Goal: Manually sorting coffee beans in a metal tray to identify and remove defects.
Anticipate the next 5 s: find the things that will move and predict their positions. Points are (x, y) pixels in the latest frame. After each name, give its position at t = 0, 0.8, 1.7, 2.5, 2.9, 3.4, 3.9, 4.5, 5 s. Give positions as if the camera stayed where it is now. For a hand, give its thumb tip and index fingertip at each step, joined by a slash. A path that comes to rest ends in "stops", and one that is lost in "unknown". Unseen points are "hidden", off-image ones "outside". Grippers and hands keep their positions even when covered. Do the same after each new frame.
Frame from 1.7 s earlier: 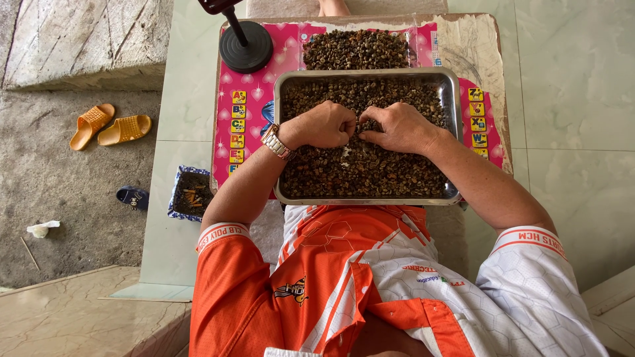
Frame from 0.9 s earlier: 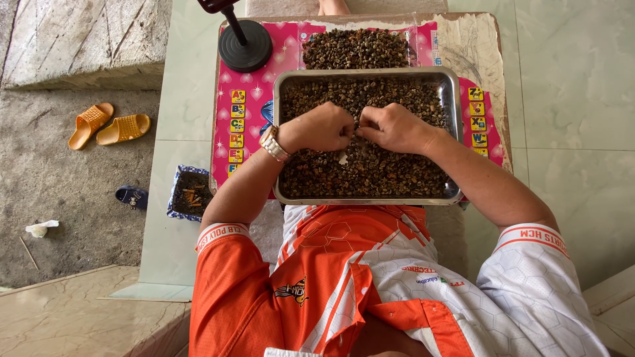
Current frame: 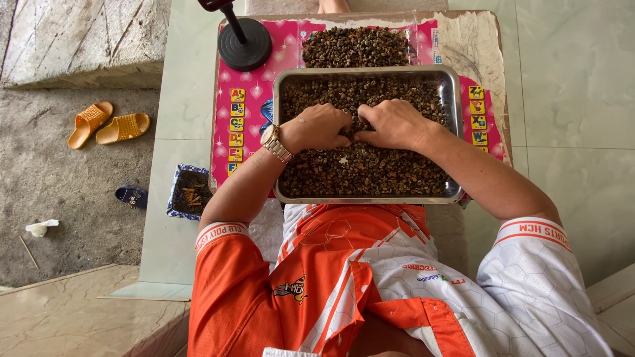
left hand: (347, 143)/(341, 132) (352, 108)/(346, 118) (352, 112)/(344, 123) (351, 156)/(350, 144) (342, 105)/(346, 111) (342, 153)/(342, 142) (353, 111)/(348, 119) (344, 162)/(342, 146) (354, 120)/(347, 130)
right hand: (360, 137)/(372, 121) (361, 116)/(375, 120) (361, 118)/(375, 122) (373, 106)/(381, 119) (363, 121)/(367, 113) (364, 144)/(366, 136) (372, 110)/(373, 116) (358, 160)/(364, 138) (360, 131)/(366, 137)

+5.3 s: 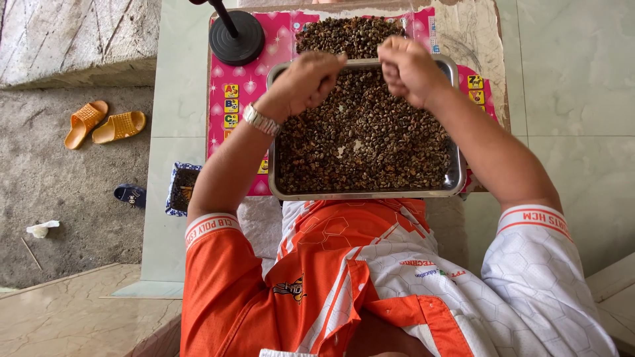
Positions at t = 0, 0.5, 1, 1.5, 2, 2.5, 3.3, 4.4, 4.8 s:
left hand: (340, 59)/(327, 82) outside/(343, 14) (430, 105)/(421, 96) (451, 127)/(442, 111) (472, 112)/(459, 115) (340, 110)/(347, 89) (340, 108)/(347, 108) (332, 113)/(344, 108) (339, 149)/(336, 130)
right hand: (380, 50)/(389, 59) (374, 1)/(372, 6) outside/(252, 354) outside/(259, 354) outside (370, 145)/(377, 123) (364, 111)/(364, 108) (358, 114)/(360, 119) (346, 125)/(355, 122)

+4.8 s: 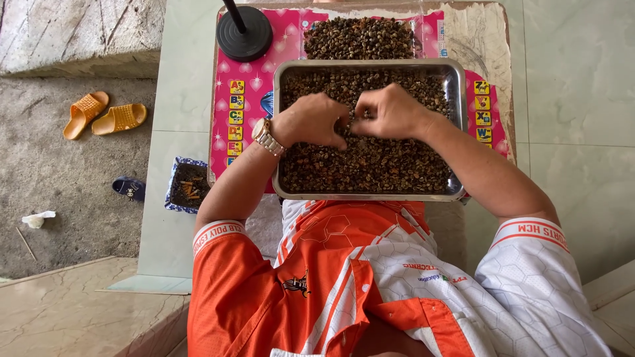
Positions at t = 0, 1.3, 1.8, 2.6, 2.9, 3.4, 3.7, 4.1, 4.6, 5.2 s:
loose brown coffee beans: (364, 138) (366, 137) (371, 136) (370, 131) (368, 129) (370, 125) (370, 132) stops
left hand: (344, 147)/(340, 128) (330, 150)/(342, 122) (317, 177)/(330, 125) (301, 103)/(308, 95) (341, 115)/(326, 88) (337, 109)/(358, 93) (329, 143)/(343, 125) (344, 109)/(353, 111) (334, 103)/(347, 104) (345, 133)/(349, 118)
right hand: (351, 123)/(360, 120) (352, 153)/(353, 132) (420, 181)/(402, 126) (397, 112)/(393, 66) (379, 127)/(380, 66) (371, 109)/(353, 88) (376, 134)/(364, 112) (367, 119)/(362, 120) (373, 110)/(365, 108) (363, 131)/(365, 121)

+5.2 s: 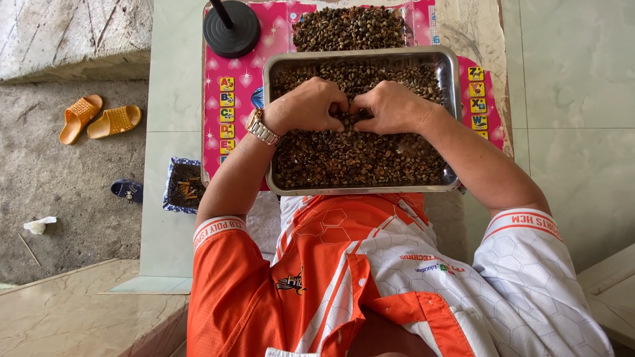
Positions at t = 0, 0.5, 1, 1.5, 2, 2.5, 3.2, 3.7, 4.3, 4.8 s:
left hand: (340, 130)/(343, 114) (342, 102)/(342, 99) (342, 133)/(345, 115) (337, 107)/(340, 104) (341, 123)/(337, 117) (344, 107)/(342, 105) (339, 102)/(343, 104) (350, 95)/(348, 99) (347, 116)/(346, 119) (342, 140)/(339, 123)
right hand: (358, 127)/(359, 117) (366, 115)/(367, 115) (357, 116)/(360, 110) (354, 111)/(359, 108) (353, 128)/(361, 116) (356, 112)/(363, 106) (356, 122)/(361, 108) (360, 100)/(365, 110) (358, 122)/(359, 119) (355, 108)/(365, 110)

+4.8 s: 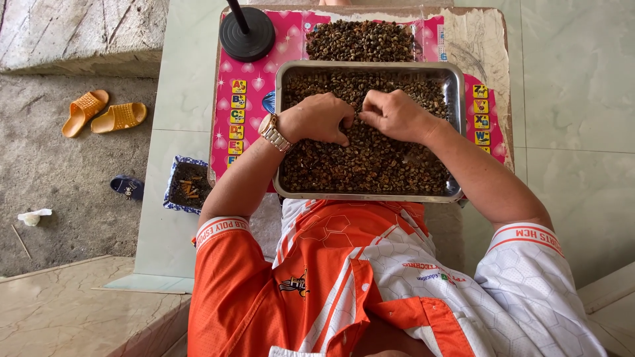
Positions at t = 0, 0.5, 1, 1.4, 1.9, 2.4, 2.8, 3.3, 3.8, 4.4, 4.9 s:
left hand: (345, 144)/(343, 128) (342, 92)/(350, 107) (344, 137)/(343, 128) (346, 109)/(343, 119) (346, 126)/(344, 123) (368, 13)/(362, 17) (350, 105)/(354, 63) (335, 133)/(336, 114) (336, 135)/(335, 130) (339, 118)/(339, 119) (343, 119)/(348, 114)
right hand: (359, 114)/(369, 116) (371, 115)/(376, 122) (361, 142)/(365, 130) (361, 125)/(368, 124) (390, 43)/(391, 70) unknown

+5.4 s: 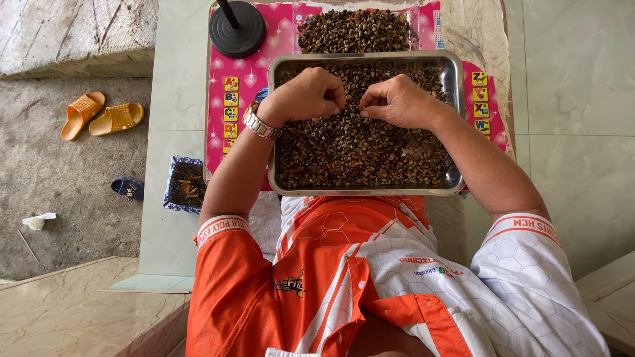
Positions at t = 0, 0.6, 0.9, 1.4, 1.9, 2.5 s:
left hand: (333, 111)/(339, 109) (345, 46)/(351, 21) (331, 114)/(340, 97) (331, 127)/(334, 124) (328, 113)/(334, 112) (328, 112)/(337, 102)
right hand: (364, 116)/(364, 112) (367, 115)/(364, 111) (381, 58)/(381, 60) (363, 84)/(363, 79) (360, 130)/(359, 123) (364, 109)/(363, 107)

